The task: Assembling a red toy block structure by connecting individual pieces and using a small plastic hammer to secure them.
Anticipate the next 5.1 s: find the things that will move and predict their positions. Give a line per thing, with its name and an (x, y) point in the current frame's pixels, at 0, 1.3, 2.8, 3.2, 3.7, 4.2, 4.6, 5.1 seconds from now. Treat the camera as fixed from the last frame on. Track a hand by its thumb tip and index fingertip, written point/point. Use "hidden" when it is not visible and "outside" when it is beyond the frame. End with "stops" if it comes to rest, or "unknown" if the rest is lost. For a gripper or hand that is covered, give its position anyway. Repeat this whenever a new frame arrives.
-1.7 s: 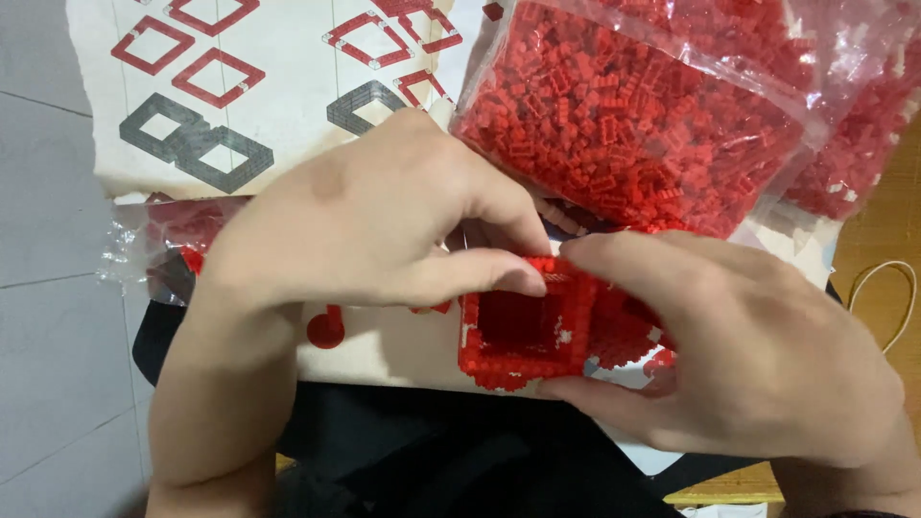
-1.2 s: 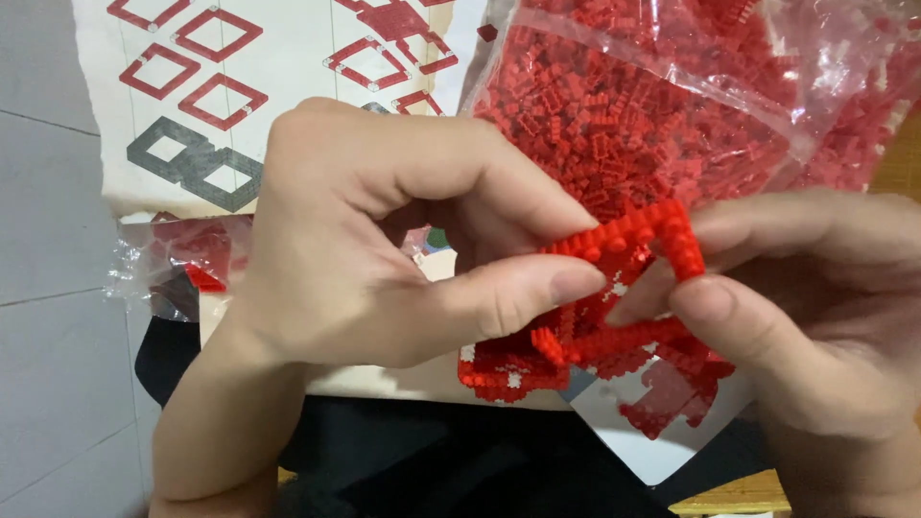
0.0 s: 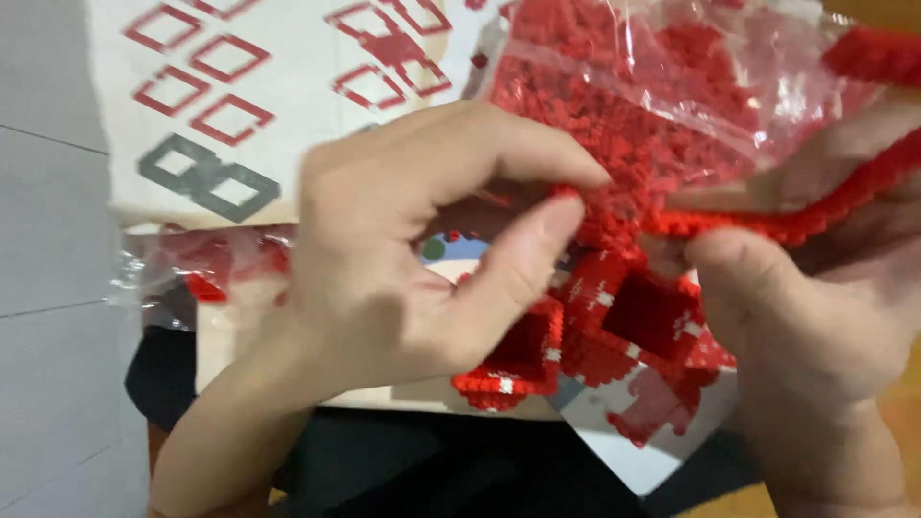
red square block frame: (813, 180) (654, 296) (514, 350) (516, 355) (811, 239) (762, 189) (759, 155) (783, 136)
short red block strip: hidden hidden hidden hidden (612, 249) (573, 214) (455, 258) hidden
left hand: (555, 231)/(590, 207) (533, 297)/(554, 285) (460, 349)/(458, 314) (464, 351)/(459, 313) (615, 288)/(595, 255) (566, 177)/(609, 159) (436, 282)/(476, 238) (364, 354)/(325, 340)
right hand: (710, 232)/(812, 172) (579, 346)/(720, 132) (543, 401)/(586, 339) (551, 389)/(568, 311) (645, 281)/(678, 245) (625, 263)/(699, 121) (703, 187)/(727, 128) (735, 161)/(817, 59)

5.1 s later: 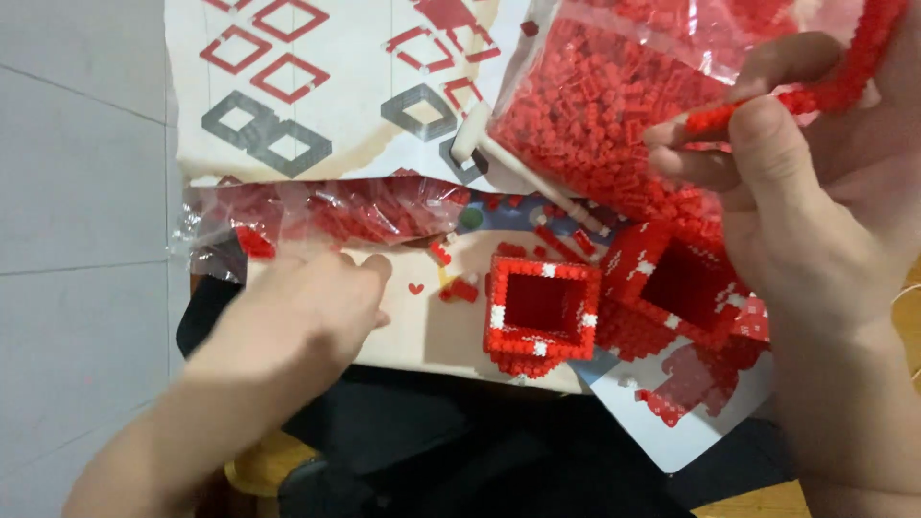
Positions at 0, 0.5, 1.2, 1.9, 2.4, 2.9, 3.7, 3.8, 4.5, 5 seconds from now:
red square block frame: (813, 79) (885, 86) (862, 72) (860, 104) (844, 69) (804, 39) outside outside outside outside
small red block piece: hidden (669, 199) (697, 176) (698, 159) (699, 146) (690, 114) (645, 10) (642, 10) (645, 17) (637, 7)
left hand: (389, 310)/(353, 296) (577, 220)/(614, 178) (677, 163)/(714, 128) (684, 197)/(721, 120) (669, 182)/(708, 111) (665, 146)/(691, 86) (637, 47)/outside (638, 49)/outside (637, 41)/outside (660, 70)/outside
right hand: (764, 110)/outside (714, 195)/outside (703, 207)/outside (705, 204)/outside (702, 195)/outside (693, 161)/outside (676, 63)/outside (670, 65)/outside (660, 49)/outside (652, 56)/outside

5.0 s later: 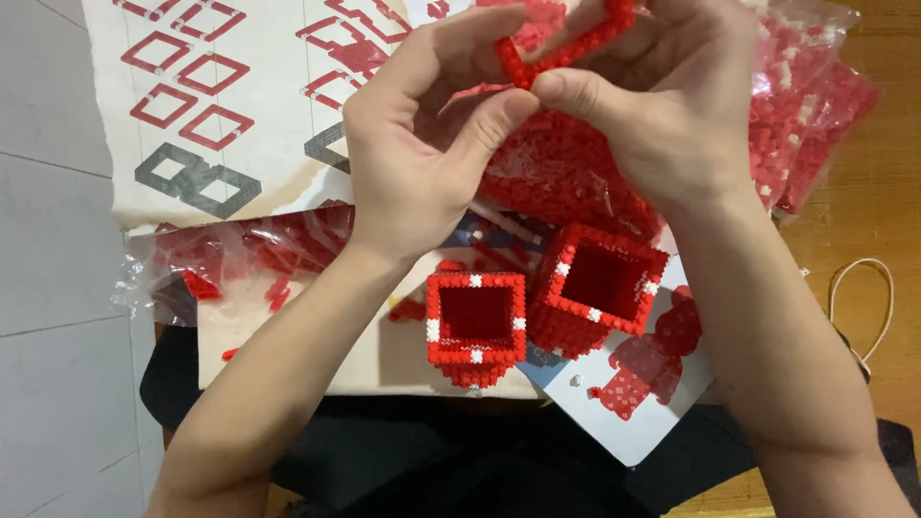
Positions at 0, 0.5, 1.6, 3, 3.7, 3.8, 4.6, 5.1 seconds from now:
red square block frame: (566, 32) (539, 49) (561, 88) (559, 85) (569, 68) (574, 63) (580, 64) (601, 53)
small white plastic hammer: (501, 220) (501, 220) (480, 190) (472, 44) (475, 19) (474, 42) (445, 20) (471, 209)
small red block piece: (508, 55) (489, 60) (522, 108) (521, 83) (531, 61) (532, 60) (541, 53) (553, 48)
left hand: (534, 104)/(513, 22) (482, 93)/(475, 38) (420, 176)/(427, 160) (404, 90)/(389, 98) (408, 70)/(391, 92) (400, 84)/(394, 86) (384, 67)/(371, 93) (430, 195)/(435, 185)
right hand: (539, 91)/(578, 2) (499, 123)/outside (550, 135)/(594, 24) (555, 173)/(578, 39) (573, 127)/(620, 24) (575, 120)/(625, 16) (575, 118)/(627, 17) (592, 130)/(648, 12)

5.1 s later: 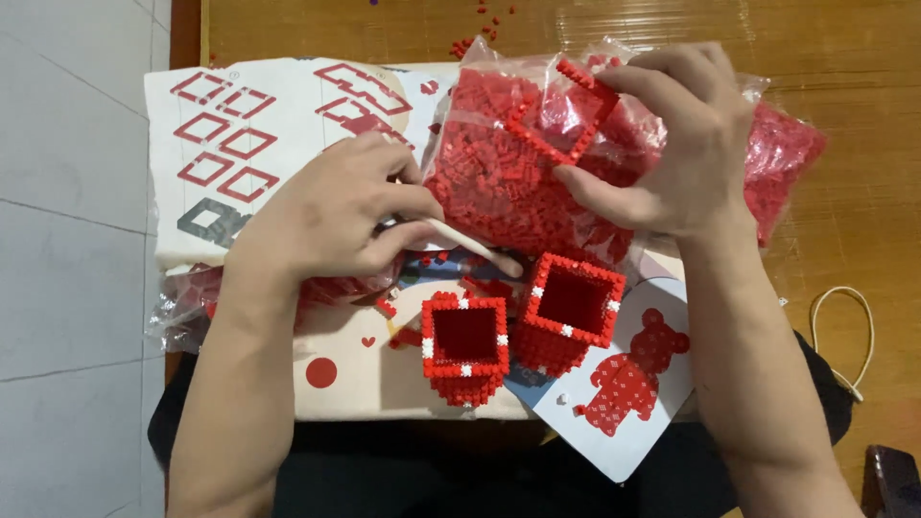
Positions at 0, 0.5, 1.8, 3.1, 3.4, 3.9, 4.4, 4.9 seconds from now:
red square block frame: (563, 112) (538, 188) (457, 332) (460, 333) (463, 334) (507, 239) (589, 178) (570, 150)
small red block piece: (524, 109) (479, 190) hidden hidden hidden (448, 224) (534, 210) (530, 206)
left hand: (425, 228)/(429, 220) (471, 225)/(464, 223) (431, 315)/(416, 298) (427, 378)/(451, 288) (427, 377)/(441, 298) (459, 235)/(448, 229) (259, 347)/(278, 329) (375, 325)/(387, 300)
right hand: (560, 173)/(597, 81) (512, 225)/(589, 138) (463, 354)/(513, 303) (455, 357)/(524, 302) (456, 354)/(533, 304) (569, 362)/(548, 214) (551, 204)/(552, 153) (542, 229)/(551, 103)

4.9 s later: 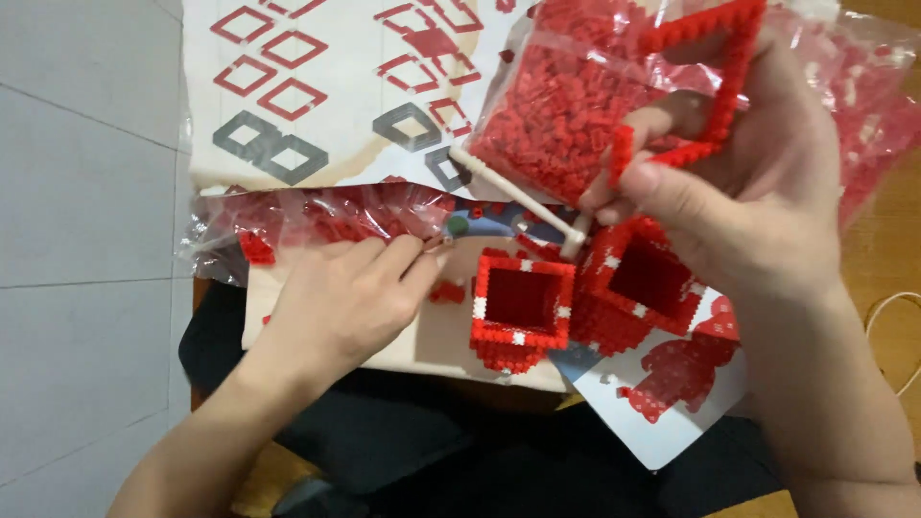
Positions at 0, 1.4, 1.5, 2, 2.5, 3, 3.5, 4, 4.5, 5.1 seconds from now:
red square block frame: (691, 86) (676, 105) (677, 102) (669, 104) (658, 104) (665, 68) (632, 50) (619, 68) (665, 63) (672, 75)
small red block piece: (622, 152) (597, 155) (598, 155) (596, 152) (592, 147) hidden hidden hidden hidden hidden
tiny red block piece: (432, 248) (595, 113) (595, 111) (595, 107) (592, 111) (591, 68) (582, 72) (573, 77) (564, 81) (573, 95)
left hand: (413, 269)/(428, 244) (578, 151)/(594, 96) (579, 147)/(594, 96) (583, 143)/(598, 89) (579, 141)/(595, 97) (595, 114)/(606, 51) (572, 75)/(573, 31) (574, 79)/(575, 48) (572, 119)/(573, 64) (579, 135)/(591, 87)
right hand: (630, 182)/(680, 21) (601, 192)/(668, 73) (600, 191)/(666, 70) (595, 184)/(647, 55) (594, 178)/(635, 82) (594, 131)/(651, 29) (564, 107)/outside (562, 108)/(598, 34) (607, 146)/(616, 96) (604, 157)/(630, 106)

